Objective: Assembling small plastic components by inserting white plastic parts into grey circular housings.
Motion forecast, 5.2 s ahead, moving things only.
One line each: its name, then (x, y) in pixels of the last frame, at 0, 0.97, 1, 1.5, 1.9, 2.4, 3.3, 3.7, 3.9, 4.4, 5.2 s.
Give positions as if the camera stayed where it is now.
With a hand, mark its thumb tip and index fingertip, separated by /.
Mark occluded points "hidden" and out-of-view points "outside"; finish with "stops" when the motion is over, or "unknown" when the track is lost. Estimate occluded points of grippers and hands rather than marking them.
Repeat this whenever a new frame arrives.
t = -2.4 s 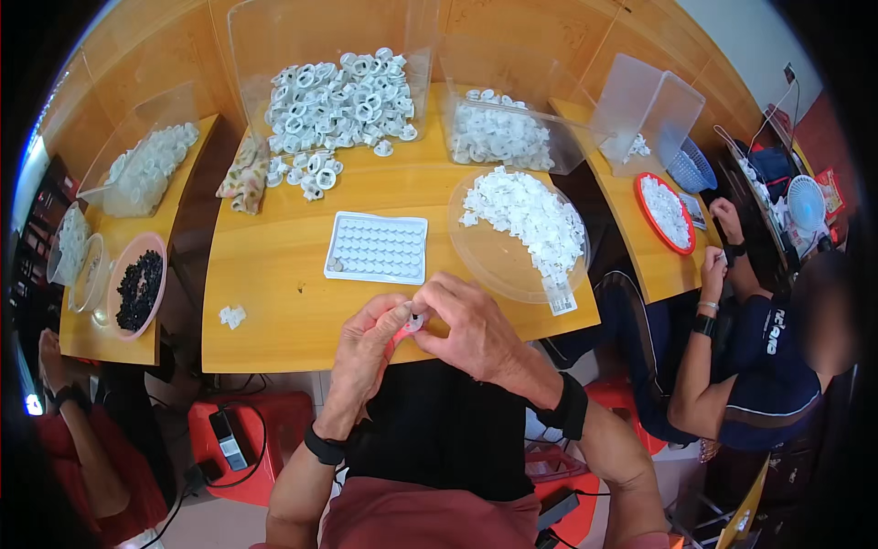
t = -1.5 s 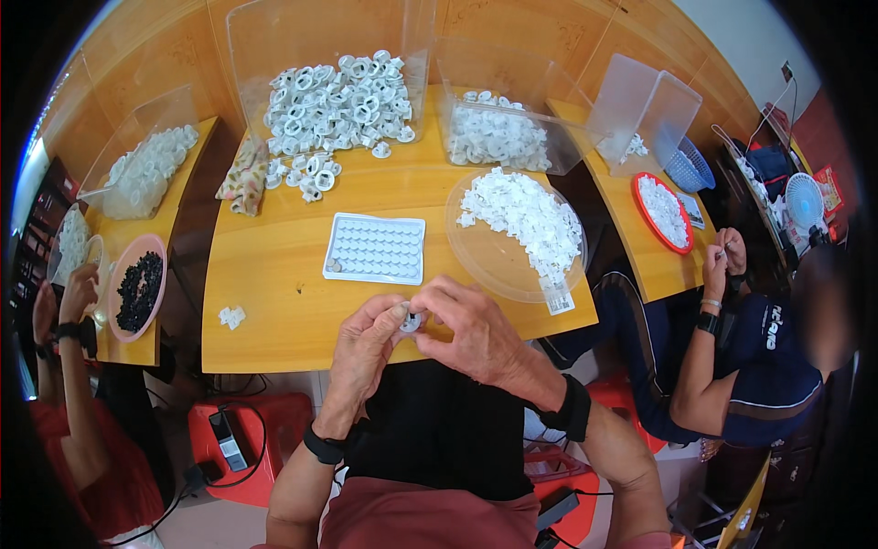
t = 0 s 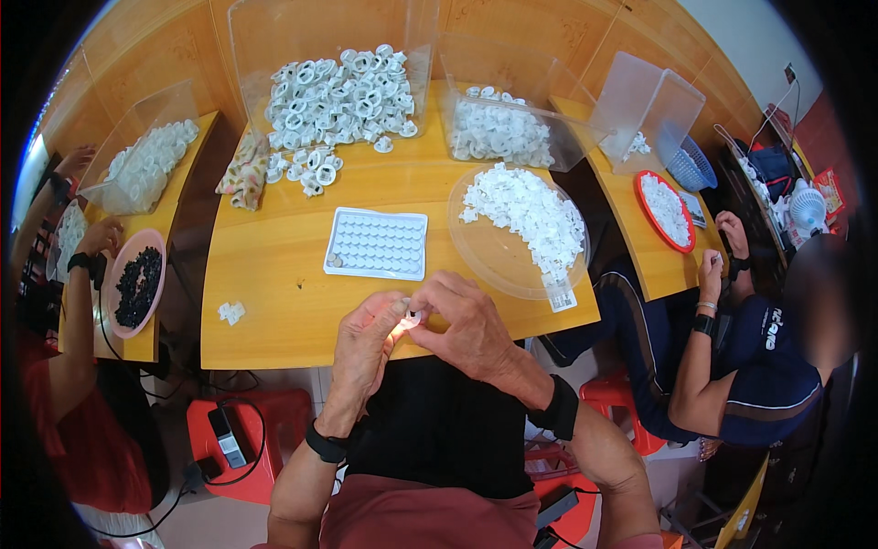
round grey-white LED housing: (410, 318) (410, 318) (410, 318) (411, 319) (410, 318) (412, 319) (418, 330) (412, 322) (409, 310) (423, 322) (433, 326)
left hand: (397, 305)/(406, 297) (399, 304)/(406, 297) (398, 304)/(406, 297) (394, 304)/(404, 296) (396, 303)/(409, 297) (397, 306)/(408, 301) (412, 315)/(423, 314) (404, 312)/(418, 308) (401, 310)/(407, 293) (393, 308)/(413, 299) (412, 314)/(427, 308)
right hand: (419, 330)/(425, 311) (422, 325)/(425, 308) (422, 325)/(425, 308) (422, 326)/(425, 308) (429, 326)/(425, 307) (428, 315)/(427, 303) (432, 332)/(425, 310) (431, 322)/(427, 303) (433, 318)/(433, 297) (436, 318)/(427, 305) (434, 341)/(441, 318)

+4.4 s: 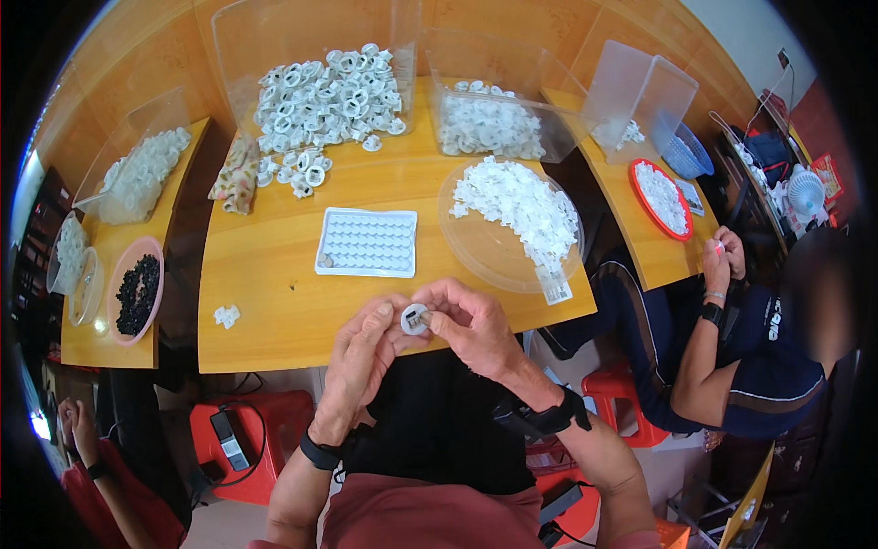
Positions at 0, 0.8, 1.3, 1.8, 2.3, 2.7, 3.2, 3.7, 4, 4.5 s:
round grey-white LED housing: (414, 320) (423, 323) (426, 323) (425, 324) (420, 319) (425, 317) (429, 325) (434, 322) stops
left hand: (383, 307)/(403, 297) (402, 312)/(418, 305) (408, 313)/(425, 305) (404, 312)/(422, 305) (400, 306)/(425, 303) (409, 314)/(431, 304) (419, 325)/(436, 306) (421, 322)/(438, 305) (424, 327)/(439, 311) (426, 322)/(444, 314)
right hand: (427, 316)/(418, 303) (425, 338)/(430, 315) (425, 336)/(431, 318) (424, 333)/(436, 319) (460, 313)/(464, 305) (453, 315)/(456, 309) (454, 315)/(456, 311) (449, 318)/(454, 314) (452, 320)/(459, 320) (454, 323)/(463, 325)

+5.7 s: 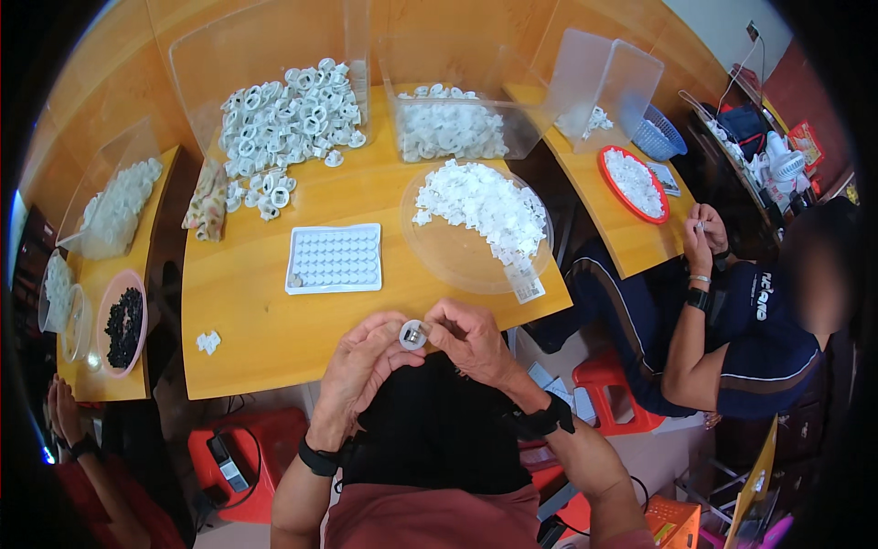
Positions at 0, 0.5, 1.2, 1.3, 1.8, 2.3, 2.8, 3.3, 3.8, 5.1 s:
round grey-white LED housing: (413, 335) (414, 329) (405, 331) (407, 334) (414, 340) (391, 308) stops
small white plastic cover insert: hidden hidden hidden hidden hidden hidden hidden (446, 286) (408, 308) (412, 305)
left hand: (393, 321)/(410, 321) (405, 329)/(412, 312) (383, 320)/(402, 316) (385, 321)/(404, 319) (401, 330)/(415, 325) (377, 302)/(390, 294) stops
right hand: (427, 328)/(435, 329) (431, 317)/(434, 320) (429, 326)/(424, 315) (424, 330)/(419, 323) (427, 318)/(423, 320) (511, 257)/(509, 246) (512, 259)/(509, 249) (457, 280)/(446, 275) (423, 302)/(409, 291) (427, 303)/(417, 296)

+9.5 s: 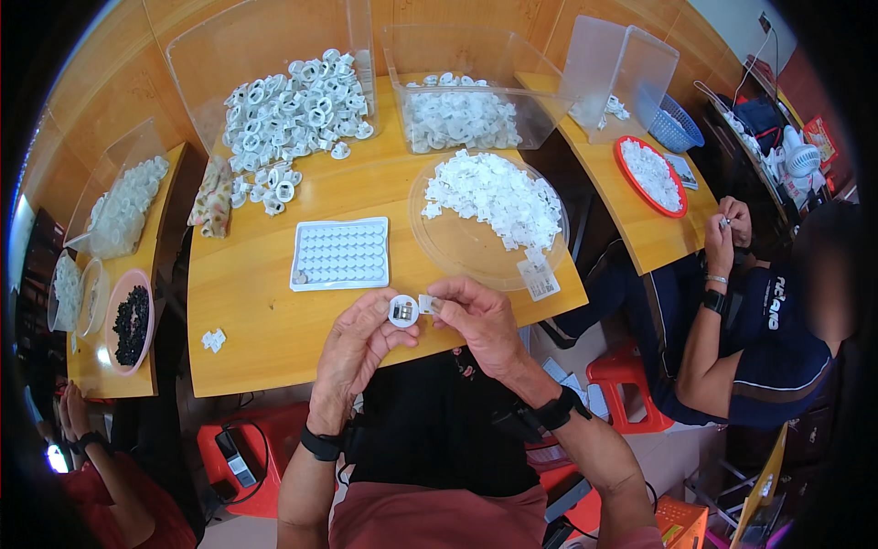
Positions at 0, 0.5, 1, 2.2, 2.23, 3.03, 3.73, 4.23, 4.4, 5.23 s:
small white plastic cover insert: (427, 303) (418, 311) (414, 310) (415, 305) (415, 305) (425, 302) (423, 299) (419, 305) (419, 305) (412, 312)

